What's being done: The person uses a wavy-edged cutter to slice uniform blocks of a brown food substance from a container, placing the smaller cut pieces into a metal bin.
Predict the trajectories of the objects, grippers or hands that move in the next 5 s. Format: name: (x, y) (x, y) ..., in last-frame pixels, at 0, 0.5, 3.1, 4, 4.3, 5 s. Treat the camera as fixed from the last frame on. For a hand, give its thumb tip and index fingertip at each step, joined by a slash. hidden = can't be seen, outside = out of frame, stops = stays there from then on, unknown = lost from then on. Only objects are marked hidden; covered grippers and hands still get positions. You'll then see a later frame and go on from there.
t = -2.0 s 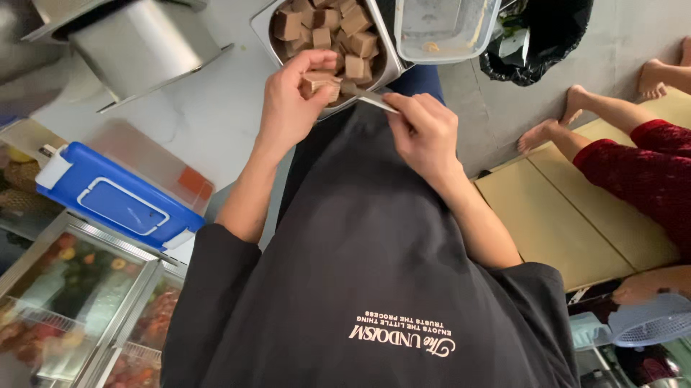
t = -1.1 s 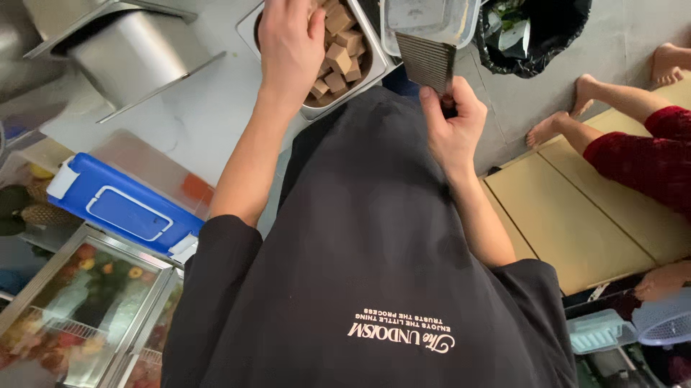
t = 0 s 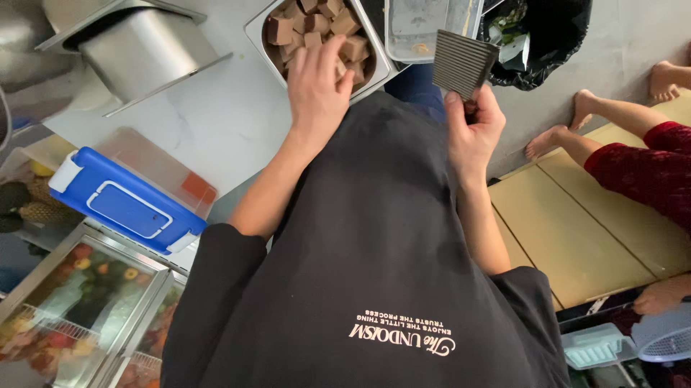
wavy-edged metal cutter: (462, 65) (480, 62) (516, 84) (469, 55) (493, 52) (434, 69)
large brown food block: hidden hidden outside (435, 40) (410, 39) (424, 44)
left hand: (347, 69)/(341, 39) (284, 60)/(273, 30) outside (447, 65)/outside (415, 49)/outside outside
right hand: (453, 93)/(461, 111) (466, 88)/(471, 108) (495, 109)/(491, 127) (452, 88)/(456, 87) (477, 93)/(480, 79) (443, 116)/(446, 121)

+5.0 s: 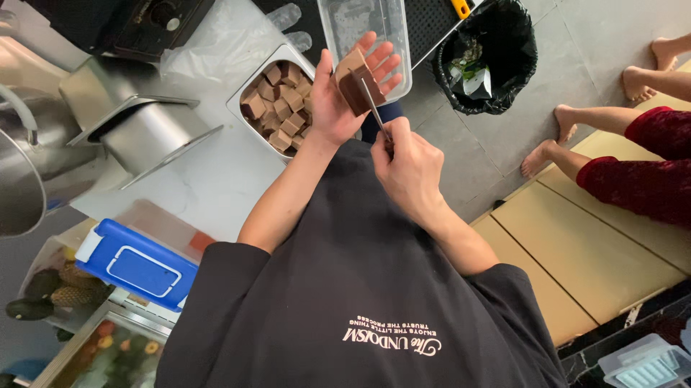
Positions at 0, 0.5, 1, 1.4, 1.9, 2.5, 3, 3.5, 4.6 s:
wavy-edged metal cutter: (370, 100) (377, 102) (377, 95) (378, 90) (379, 75) (389, 63) (406, 71) (368, 88) (364, 59)
large brown food block: (357, 83) (362, 84) (363, 84) (366, 85) (362, 76) (353, 81) (348, 78) (358, 77) (381, 65)
left hand: (327, 50)/(373, 37) (333, 55)/(380, 37) (334, 56)/(380, 35) (346, 59)/(385, 39) (366, 66)/(374, 32) (346, 64)/(355, 60) (345, 74)/(352, 54) (364, 86)/(368, 66) (379, 69)/(385, 54)
right hand: (389, 136)/(391, 139) (390, 135)/(397, 140) (387, 127)/(396, 131) (386, 122)/(395, 120) (388, 110)/(398, 113) (394, 91)/(404, 92) (403, 104)/(412, 104) (383, 120)/(386, 115) (375, 102)/(379, 80)

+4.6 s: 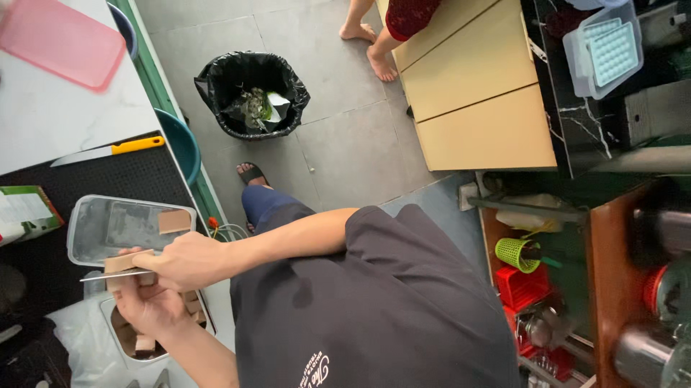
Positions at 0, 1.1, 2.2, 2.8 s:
wavy-edged metal cutter: (117, 276) (138, 321) (148, 338) (128, 276)
large brown food block: (127, 264) (140, 306) (141, 327) (118, 342)
left hand: (127, 269)/(122, 255) (155, 299)/(138, 289) (174, 318)/(138, 317) (126, 336)/(98, 329)
right hand: (167, 270)/(147, 263) (141, 299)/(141, 296) (164, 315)/(170, 311) (157, 272)/(162, 272)

